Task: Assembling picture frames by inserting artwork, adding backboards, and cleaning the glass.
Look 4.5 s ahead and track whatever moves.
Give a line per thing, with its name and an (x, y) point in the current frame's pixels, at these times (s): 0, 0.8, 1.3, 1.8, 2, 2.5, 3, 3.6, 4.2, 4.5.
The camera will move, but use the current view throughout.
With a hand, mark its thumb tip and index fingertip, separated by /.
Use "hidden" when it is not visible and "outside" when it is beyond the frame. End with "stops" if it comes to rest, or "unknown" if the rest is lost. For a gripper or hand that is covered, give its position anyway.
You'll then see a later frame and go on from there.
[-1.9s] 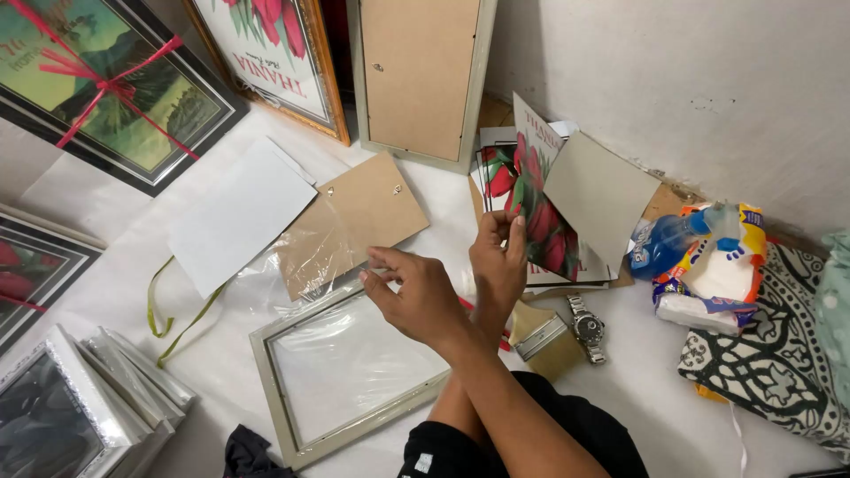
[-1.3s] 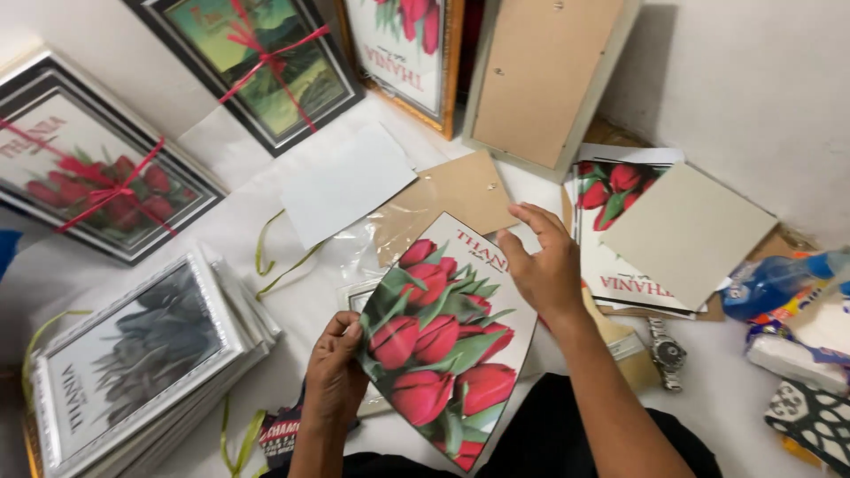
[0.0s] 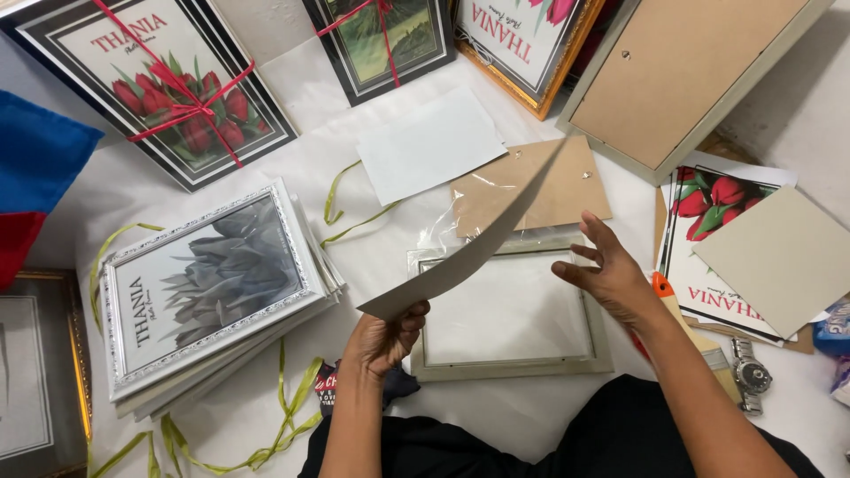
red tulip print with grey back: (481, 246) (494, 242) (499, 284) (503, 299) (503, 303) stops
left hand: (405, 298)/(417, 291) (378, 262)/(422, 293) (421, 315)/(424, 304) (414, 328)/(418, 320) (414, 332)/(416, 323) (418, 332)/(418, 327) (422, 331)/(417, 326) stops
right hand: (547, 268)/(589, 217) (574, 264)/(576, 265) (579, 316)/(582, 308) (582, 300)/(586, 299) (592, 309)/(593, 314) (588, 314)/(591, 319) (588, 312)/(592, 326) (591, 314)/(595, 328) (601, 311)/(607, 321) (602, 312)/(607, 317)

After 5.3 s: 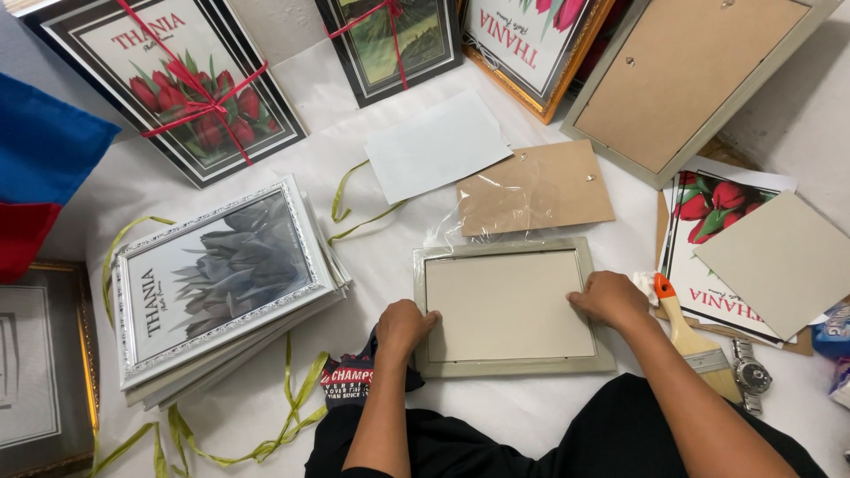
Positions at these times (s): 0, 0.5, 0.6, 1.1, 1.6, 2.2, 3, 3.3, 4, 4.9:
clear plastic film: (494, 207) (497, 212) (498, 211) (506, 236) (511, 280) (508, 299) (507, 314) (512, 320) stops
left hand: (432, 315)/(416, 326) (438, 294)/(424, 311) (438, 292)/(425, 308) (444, 290)/(418, 272) (444, 302)/(401, 254) (448, 300)/(403, 246) (495, 373)/(481, 321) (495, 398)/(485, 329) (473, 376)/(474, 334) (476, 362)/(484, 333)
right hand: (574, 298)/(591, 301) (544, 203)/(539, 193) (539, 204)/(536, 196) (562, 269)/(552, 260) (584, 326)/(579, 327) (540, 301)/(564, 253) (540, 346)/(537, 318) (544, 380)/(534, 339) (568, 363)/(560, 334) (567, 364)/(558, 333)

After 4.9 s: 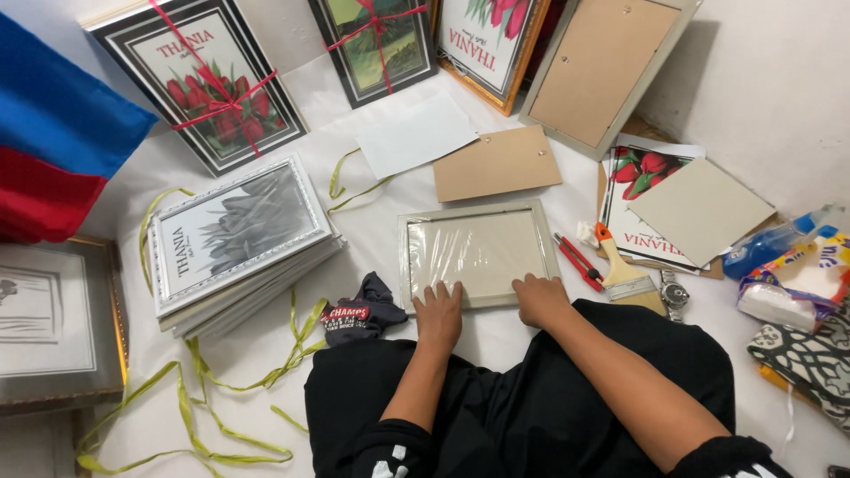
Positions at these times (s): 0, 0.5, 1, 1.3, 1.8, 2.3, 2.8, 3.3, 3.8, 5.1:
grey-green picture frame: (478, 255) (478, 255) (478, 255) (478, 255) (478, 255) (478, 255) (478, 255) (478, 255) (478, 255) (478, 211)
clear plastic film: (475, 254) (474, 251) (468, 241) (467, 235) (467, 235) (467, 235) (467, 235) hidden hidden hidden
brown backboard with metal hangers: (495, 165) (495, 165) (495, 165) (495, 165) (493, 164) (530, 136) (480, 186) (467, 237) (475, 232) (615, 126)
left hand: (450, 309)/(456, 285) (454, 314)/(454, 302) (461, 308)/(456, 296) (471, 292)/(455, 293) (470, 281)/(452, 285) (455, 239)/(445, 246) (401, 221)/(402, 213) (391, 231)/(394, 219) (398, 233)/(399, 224) (466, 207)/(469, 214)
right hand: (527, 308)/(519, 285) (513, 296)/(515, 276) (495, 251)/(508, 226) (522, 189)/(530, 185) (541, 179)/(533, 176) (593, 150)/(580, 139) (561, 197)/(538, 197) (531, 210)/(556, 191) (534, 217)/(538, 213) (675, 186)/(661, 183)

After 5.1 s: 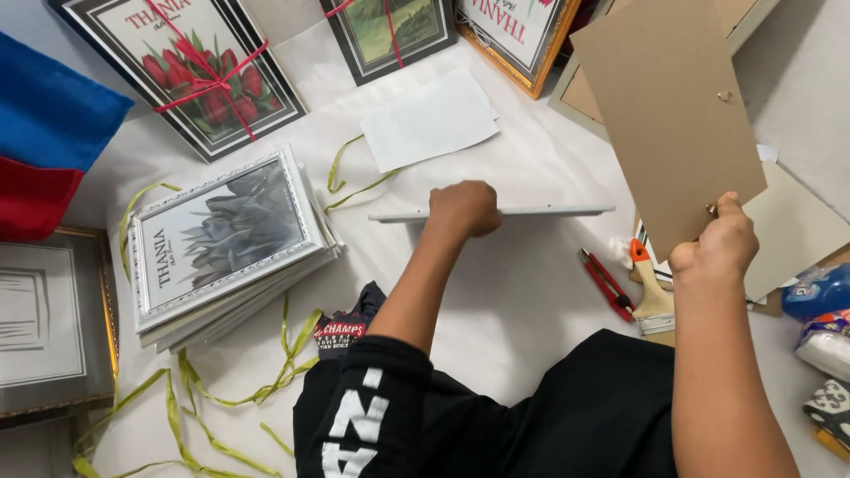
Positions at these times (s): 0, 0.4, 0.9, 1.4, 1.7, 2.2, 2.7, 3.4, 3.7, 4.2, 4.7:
red tulip print with grey back: hidden hidden (477, 275) (478, 296) (478, 296) (478, 296) (478, 296) (478, 296) hidden hidden hidden
grey-green picture frame: (494, 214) (495, 221) (482, 278) stops
clear plastic film: hidden hidden (475, 275) (478, 296) (478, 296) (478, 296) (478, 296) hidden hidden hidden hidden
brown backboard with metal hangers: (668, 119) (664, 128) (551, 199) (537, 227) (497, 240) (480, 238) (481, 234) (480, 255) (482, 264) stops
left hand: (479, 214)/(482, 221) (482, 223)/(483, 228) (471, 319)/(477, 296) (483, 351)/(477, 331) (409, 266)/(400, 260) (404, 247)/(398, 229) (403, 247)/(400, 236) (404, 260)/(403, 257) (404, 264)/(404, 264) (408, 270)/(406, 268) (408, 271)/(409, 270)
right hand: (737, 199)/(719, 192) (738, 200)/(720, 194) (638, 199)/(628, 208) (612, 208)/(607, 217) (577, 214)/(584, 201) (546, 238)/(557, 215) (551, 235)/(561, 207) (555, 257)/(557, 233) (556, 264)/(553, 242) (555, 262)/(556, 248) (547, 267)/(549, 261)

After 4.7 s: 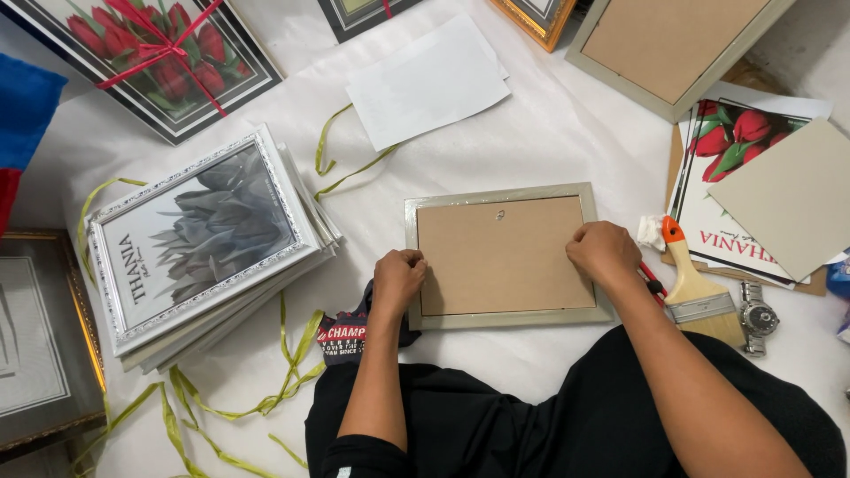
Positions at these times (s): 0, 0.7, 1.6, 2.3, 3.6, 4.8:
left hand: (421, 265)/(421, 262) (420, 263)/(422, 256) (413, 277)/(401, 271) (431, 278)/(405, 270) (417, 258)/(401, 260) (412, 259)/(411, 264)
right hand: (580, 252)/(579, 243) (580, 251)/(580, 242) (565, 254)/(582, 240) (555, 270)/(584, 246) (419, 316)/(462, 259) (427, 323)/(458, 267)

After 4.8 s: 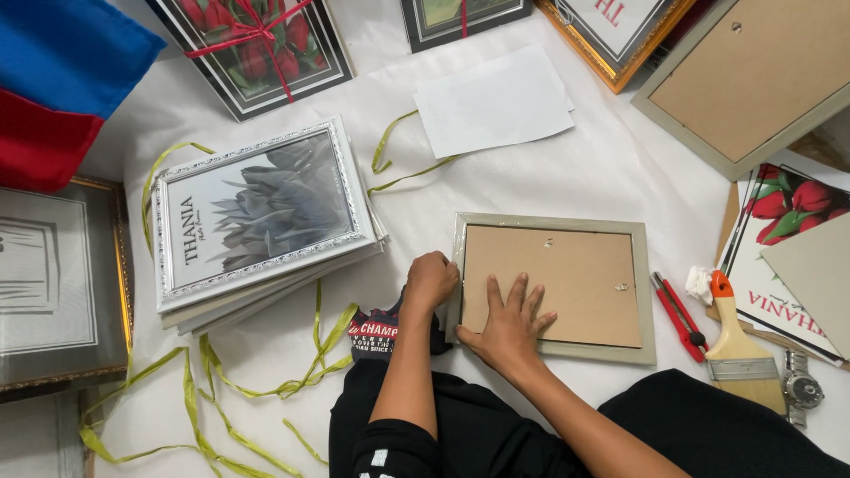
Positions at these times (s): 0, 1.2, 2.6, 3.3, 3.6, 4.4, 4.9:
left hand: (449, 265)/(445, 271) (478, 329)/(456, 313) (487, 335)/(457, 308) (491, 331)/(445, 325) (498, 341)/(447, 335) (499, 334)/(447, 323) (486, 325)/(461, 311)
right hand: (456, 330)/(494, 280) (572, 342)/(574, 295) (559, 336)/(573, 292) (551, 322)/(560, 289) stops

